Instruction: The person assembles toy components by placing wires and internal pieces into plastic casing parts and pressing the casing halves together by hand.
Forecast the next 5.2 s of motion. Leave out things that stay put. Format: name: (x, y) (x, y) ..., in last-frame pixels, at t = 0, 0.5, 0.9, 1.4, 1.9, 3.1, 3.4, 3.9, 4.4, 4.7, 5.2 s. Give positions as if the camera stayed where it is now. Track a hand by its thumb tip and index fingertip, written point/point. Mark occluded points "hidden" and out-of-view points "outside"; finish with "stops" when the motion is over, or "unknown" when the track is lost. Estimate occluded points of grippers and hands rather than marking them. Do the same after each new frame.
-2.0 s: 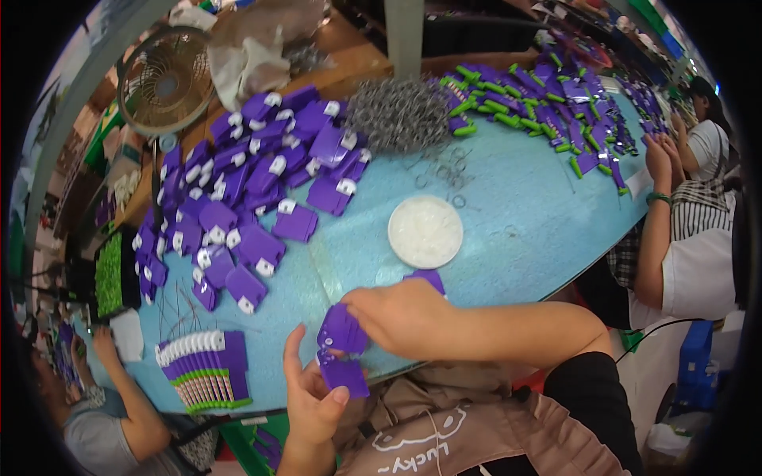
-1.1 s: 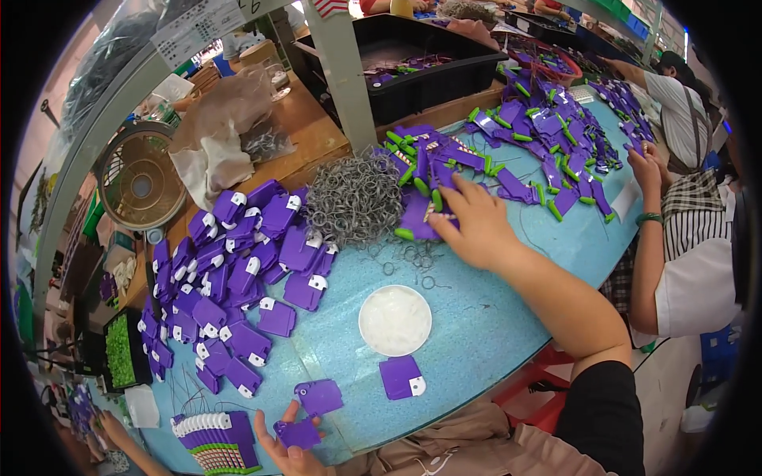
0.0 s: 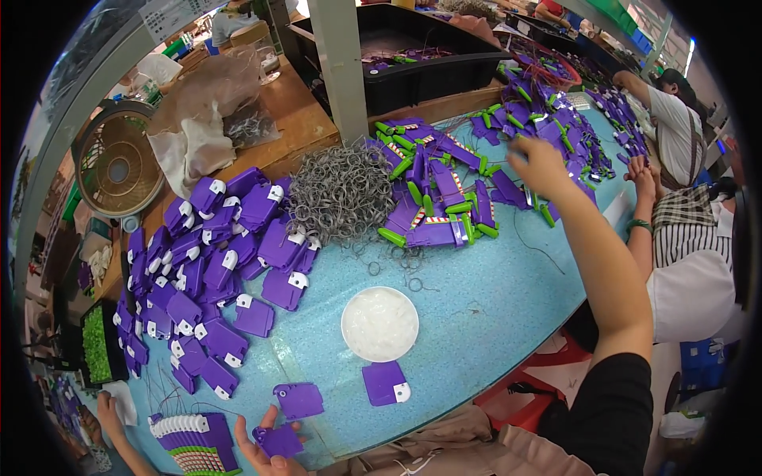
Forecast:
purple casing half with white corner and inner post: (279, 441) (272, 439) (317, 460) (350, 460) (351, 449) (378, 453) (376, 456) (372, 456) (374, 451) (373, 452) (376, 467)
purple and green striped toy insert with wire: hidden hidden hidden (544, 192) outside outside outside outside outside outside outside
left hand: (277, 459)/(240, 418) (258, 458)/(236, 410) (308, 462)/(293, 419) (331, 464)/(360, 459) (352, 475)/(372, 458) outside/(384, 463) outside/(380, 463) outside/(377, 464) outside/(369, 455) (378, 475)/(366, 449) outside/(373, 463)
right hand: (507, 162)/(513, 148) (549, 149)/(554, 142) (526, 221)/(532, 214) (554, 195)/(545, 210) (370, 451)/(354, 445) (382, 446)/(374, 455) (378, 453)/(363, 447) (379, 451)/(355, 458) (375, 448)/(360, 452) (377, 450)/(362, 451) (376, 463)/(360, 451)

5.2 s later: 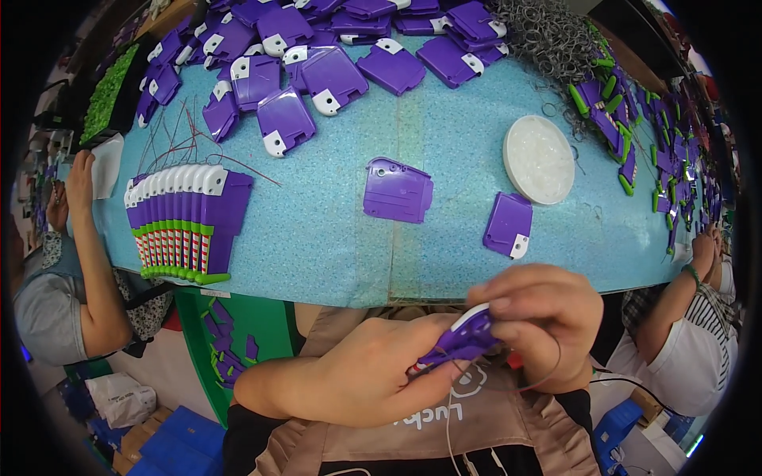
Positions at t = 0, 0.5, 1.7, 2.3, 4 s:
purple casing half with white corner and inner post: (469, 332) (463, 324) (468, 314) (466, 313) (529, 435)
purple and green striped toy insert with wire: (423, 365) (407, 378) (416, 352) (415, 351) (396, 475)
left hand: (453, 371)/(470, 325) (448, 374)/(472, 336) (455, 364)/(466, 344) (453, 359)/(461, 335) outside/(539, 431)
right hand: (494, 325)/(499, 296) (501, 273)/(495, 241) (501, 304)/(552, 298) (509, 296)/(539, 284) (584, 186)/(593, 190)

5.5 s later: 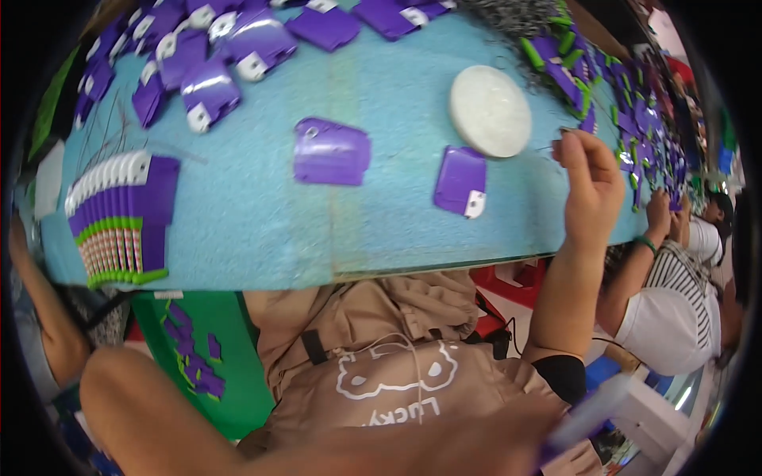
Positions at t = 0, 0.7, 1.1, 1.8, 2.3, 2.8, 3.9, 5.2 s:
purple casing half with white corner and inner post: (586, 416) (411, 229) (398, 243) (409, 278) (284, 207) (382, 231) (340, 260) hidden
purple casing cover with white corner: (332, 152) (332, 152) (332, 152) (332, 152) (389, 270) (388, 249) (339, 276) hidden
purple and green striped toy insert with wire: hidden (370, 281) (359, 294) (363, 309) (286, 271) hidden (395, 272) hidden
small metal torsion spring: (555, 144) (474, 203) (440, 218) (412, 245) (258, 192) hidden hidden hidden
bunch of purple and white casings: (102, 58) (102, 58) (102, 58) (102, 58) (102, 58) (102, 58) (102, 58) (140, 64)
left hand: outside/(527, 411) (405, 272)/(408, 235) (397, 288)/(404, 249) (389, 315)/(405, 291) (298, 258)/(293, 200) (386, 304)/(382, 255) (339, 289)/(350, 238) (228, 170)/(197, 123)
right hand: (568, 141)/(563, 135) (474, 226)/(475, 207) (440, 233)/(448, 212) (445, 253)/(433, 183) (408, 294)/(386, 255) (396, 278)/(413, 227) (390, 308)/(394, 260) (97, 101)/(111, 55)

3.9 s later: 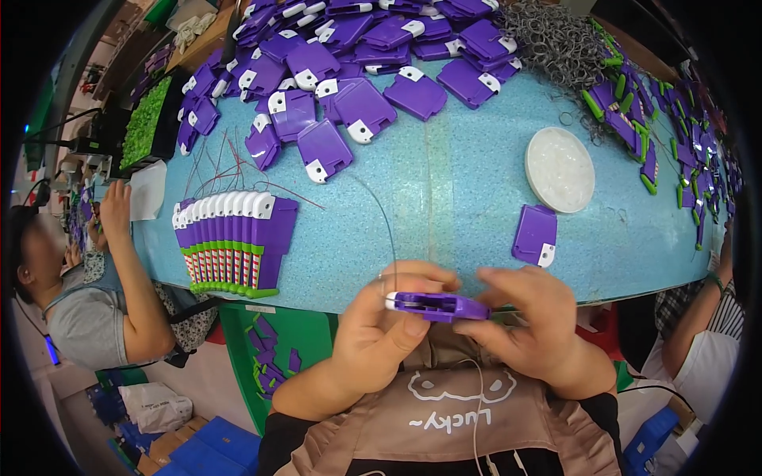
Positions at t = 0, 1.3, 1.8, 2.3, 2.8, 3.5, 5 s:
purple casing half with white corner and inner post: hidden hidden hidden hidden (452, 288) (435, 277) (477, 310)
purple casing cover with white corner: hidden hidden hidden hidden (441, 294) (425, 282) (451, 208)
purple and green striped toy insert with wire: hidden hidden hidden hidden hidden (667, 165) (422, 384)
row of assembled purple, white and green toys: (233, 243) (212, 238) (212, 240) (212, 243) (223, 242) stops
bunch of purple and white casings: (200, 109) (225, 107) (274, 117) (349, 151) (345, 124) stops
left hand: (425, 322)/(436, 282) (328, 215)/(298, 172) (320, 213)/(291, 179) (293, 216)/(266, 179) (439, 365)/(453, 273) (455, 312)/(417, 245) (446, 346)/(478, 326)
right hand: (463, 341)/(470, 301) (187, 135)/(195, 94) (272, 150)/(241, 135) (337, 187)/(302, 139) (475, 286)/(462, 263) (456, 317)/(452, 290) (472, 307)/(459, 273)

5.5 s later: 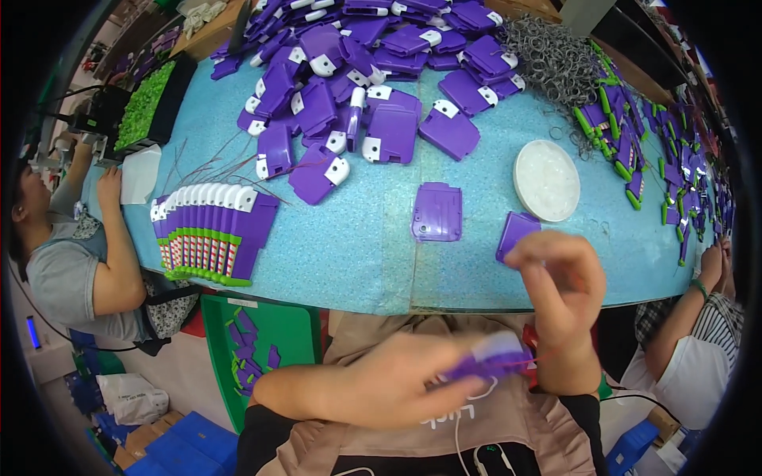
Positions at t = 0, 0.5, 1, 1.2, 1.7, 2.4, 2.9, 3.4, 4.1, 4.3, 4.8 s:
purple casing half with white corner and inner post: (498, 357) (483, 330) (477, 330) (483, 337) (470, 289) (417, 286) (430, 287) (429, 289) (470, 293) (462, 288) (465, 315)
purple and green striped toy insert with wire: (443, 378) (445, 364) (441, 366) (436, 369) (434, 338) (398, 333) (402, 332) (400, 335) (432, 335) (426, 333) (435, 341)
small metal torsion spring: hidden hidden hidden hidden hidden hidden (601, 208) (586, 211) (510, 287) (503, 292) hidden
left hand: (475, 388)/(493, 352) (475, 369)/(487, 329) (464, 367)/(483, 316) (467, 377)/(485, 334) (452, 342)/(464, 290) (417, 319)/(432, 299) (432, 318)/(443, 295) (433, 323)/(441, 292) (464, 327)/(476, 312) (457, 326)/(468, 313) (458, 346)/(464, 341)
right hand: (516, 272)/(528, 264) (492, 325)/(508, 315) (490, 319)/(498, 303) (502, 324)/(496, 306) (458, 321)/(468, 308) (575, 143)/(577, 143) (604, 210)/(608, 191) (592, 214)/(600, 202) (509, 297)/(522, 276) (500, 303)/(513, 283) (461, 303)/(464, 280)

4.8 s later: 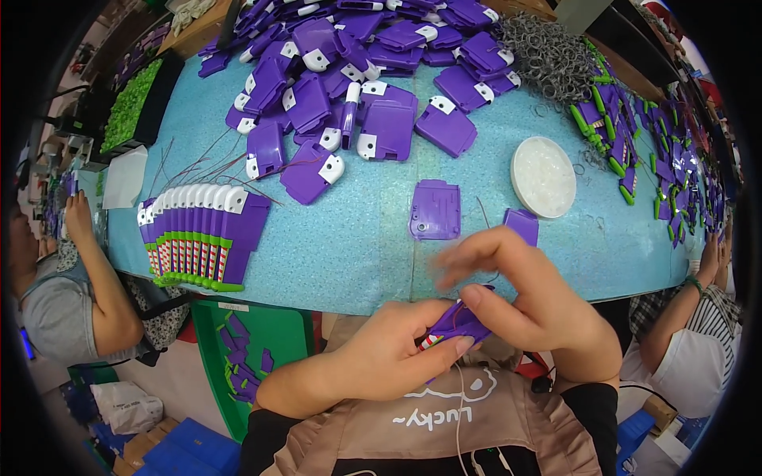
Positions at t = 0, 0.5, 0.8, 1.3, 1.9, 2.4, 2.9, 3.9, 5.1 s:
purple casing half with white corner and inner post: (467, 314) (455, 271) (454, 269) (465, 310) (380, 236) (467, 264) (449, 287) (418, 276) (419, 266)
purple casing cover with white corner: (436, 211) (436, 211) (436, 211) (436, 211) (439, 318) (446, 281) (446, 301) (410, 296) (441, 187)
purple and green striped toy insert with wire: (433, 340) hidden hidden hidden (374, 295) (418, 330) (403, 330) (423, 337) hidden
small metal torsion spring: hidden hidden hidden (467, 305) (360, 220) hidden hidden hidden (415, 261)
left hand: (460, 346)/(466, 340) (447, 316)/(448, 265) (441, 317)/(445, 266) (443, 350)/(458, 312) (385, 283)/(387, 241) (439, 331)/(441, 264) (440, 326)/(439, 282) (407, 303)/(412, 286) (408, 310)/(412, 262)
right hand: (464, 302)/(467, 279) (463, 304)/(466, 288) (445, 303)/(452, 296) (444, 325)/(449, 248) (458, 327)/(442, 318) (458, 285)/(465, 246) (451, 316)/(464, 285) (423, 346)/(422, 311) (413, 302)/(420, 289)

